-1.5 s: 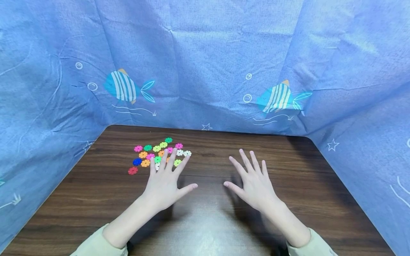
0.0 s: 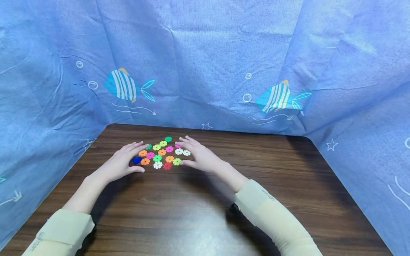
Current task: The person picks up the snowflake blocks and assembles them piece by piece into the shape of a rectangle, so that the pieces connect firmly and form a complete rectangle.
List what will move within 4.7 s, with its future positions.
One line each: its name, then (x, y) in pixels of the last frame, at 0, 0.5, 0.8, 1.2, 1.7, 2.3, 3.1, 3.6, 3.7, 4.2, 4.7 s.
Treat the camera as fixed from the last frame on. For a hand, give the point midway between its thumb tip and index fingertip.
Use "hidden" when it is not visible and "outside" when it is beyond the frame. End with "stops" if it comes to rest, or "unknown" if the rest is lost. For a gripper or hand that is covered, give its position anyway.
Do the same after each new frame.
red snowflake block: (133, 169) (133, 169) (134, 168) (135, 168) (135, 167) (136, 166) (151, 156) (172, 149) (178, 148) (200, 149) (216, 154)
yellow snowflake block: (177, 161) (177, 161) (177, 161) (177, 162) (180, 165) (184, 166) (204, 156) (217, 154) (220, 154) (227, 155) (229, 156)
left hand: (145, 159) (134, 162) (132, 167) (132, 169) (132, 168) (135, 170) (150, 159) (172, 151) (177, 149) (200, 150) (216, 155)
right hand: (177, 154) (177, 161) (178, 161) (176, 163) (179, 166) (183, 167) (201, 156) (215, 153) (217, 153) (226, 152) (229, 153)

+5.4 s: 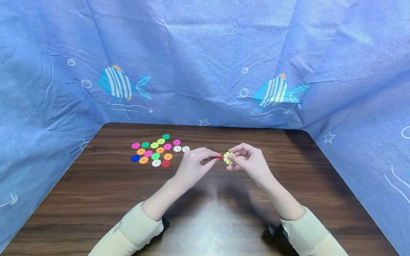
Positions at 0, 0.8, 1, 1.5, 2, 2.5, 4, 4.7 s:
red snowflake block: (219, 156) (218, 164) (217, 165) (221, 161) (228, 156) (228, 157) (228, 157) (223, 155)
yellow snowflake block: (229, 158) (225, 164) (224, 165) (229, 162) (235, 161) (234, 161) (236, 157) (230, 155)
red snowflake block: (166, 164) (166, 164) (166, 164) (166, 164) (166, 164) (166, 164) (170, 161) (191, 153)
left hand: (220, 159) (219, 165) (218, 166) (201, 156) (176, 149) (167, 160) (170, 160) (192, 151)
right hand: (228, 155) (224, 161) (223, 163) (227, 159) (234, 157) (229, 158) (228, 158) (221, 157)

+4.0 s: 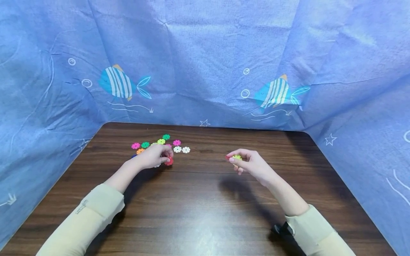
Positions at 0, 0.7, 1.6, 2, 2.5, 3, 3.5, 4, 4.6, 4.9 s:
red snowflake block: (229, 159) (223, 157) (216, 160) (216, 162) (216, 164) (217, 163) (227, 160) (231, 157) stops
yellow snowflake block: (237, 159) (231, 157) (224, 160) (224, 161) (224, 163) (226, 163) (235, 158) (240, 155) stops
red snowflake block: (170, 161) (191, 154) (206, 159) (208, 162) (208, 164) (209, 164) (218, 160) (222, 159) stops
left hand: (170, 161) (192, 152) (207, 158) (208, 160) (210, 161) (208, 161) (194, 156) (173, 151) (160, 158) (158, 163)
right hand: (229, 159) (222, 158) (216, 162) (216, 164) (215, 166) (216, 165) (223, 159) (227, 155) stops

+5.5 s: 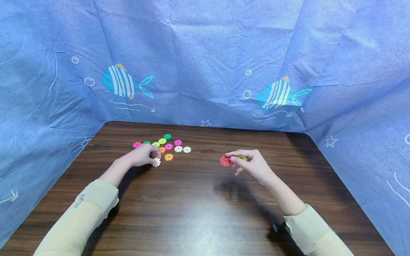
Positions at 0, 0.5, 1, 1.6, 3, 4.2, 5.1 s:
white snowflake block: (156, 162) (163, 158) (177, 149) (194, 150) (212, 154) (215, 158) (224, 154)
left hand: (157, 163) (164, 157) (176, 147) (193, 147) (210, 153) (213, 157) (176, 144)

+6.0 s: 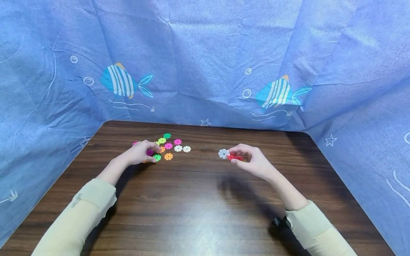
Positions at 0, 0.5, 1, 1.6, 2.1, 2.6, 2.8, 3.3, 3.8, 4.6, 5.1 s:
yellow snowflake block: hidden hidden (246, 171) (246, 170) (245, 168) (243, 168) (243, 169) (240, 169) stops
light green snowflake block: (157, 157) (156, 157) (156, 156) (165, 149) (176, 146) (195, 149) (200, 149) (209, 151) (209, 152) stops
left hand: (157, 156) (157, 158) (157, 157) (166, 150) (177, 144) (193, 145) (198, 145) (207, 150) (208, 150) stops
right hand: (230, 158) (231, 160) (232, 160) (231, 158) (231, 154) (227, 155) (227, 156) (223, 156) (221, 157) stops

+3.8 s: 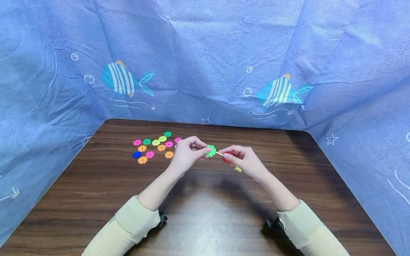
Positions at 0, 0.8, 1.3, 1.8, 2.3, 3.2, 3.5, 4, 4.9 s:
yellow snowflake block: (239, 169) (239, 168) (239, 170) (239, 172) (239, 171) (242, 171) (242, 174) (245, 177) (254, 178)
red snowflake block: (227, 159) (227, 158) (227, 161) (227, 165) (226, 162) (233, 158) (236, 159) (240, 161) (247, 160)
white snowflake block: (220, 154) (220, 153) (220, 156) (220, 160) (220, 157) (229, 153) (235, 152) (237, 155) (241, 156)
light green snowflake block: (210, 151) (211, 151) (213, 153) (213, 157) (212, 154) (222, 146) (230, 145) (233, 147) (235, 151)
left hand: (209, 149) (209, 149) (211, 152) (213, 156) (210, 149) (165, 143) (155, 147) (145, 158) (143, 161)
right hand: (222, 156) (222, 156) (221, 158) (221, 161) (222, 159) (229, 150) (231, 149) (233, 152) (232, 154)

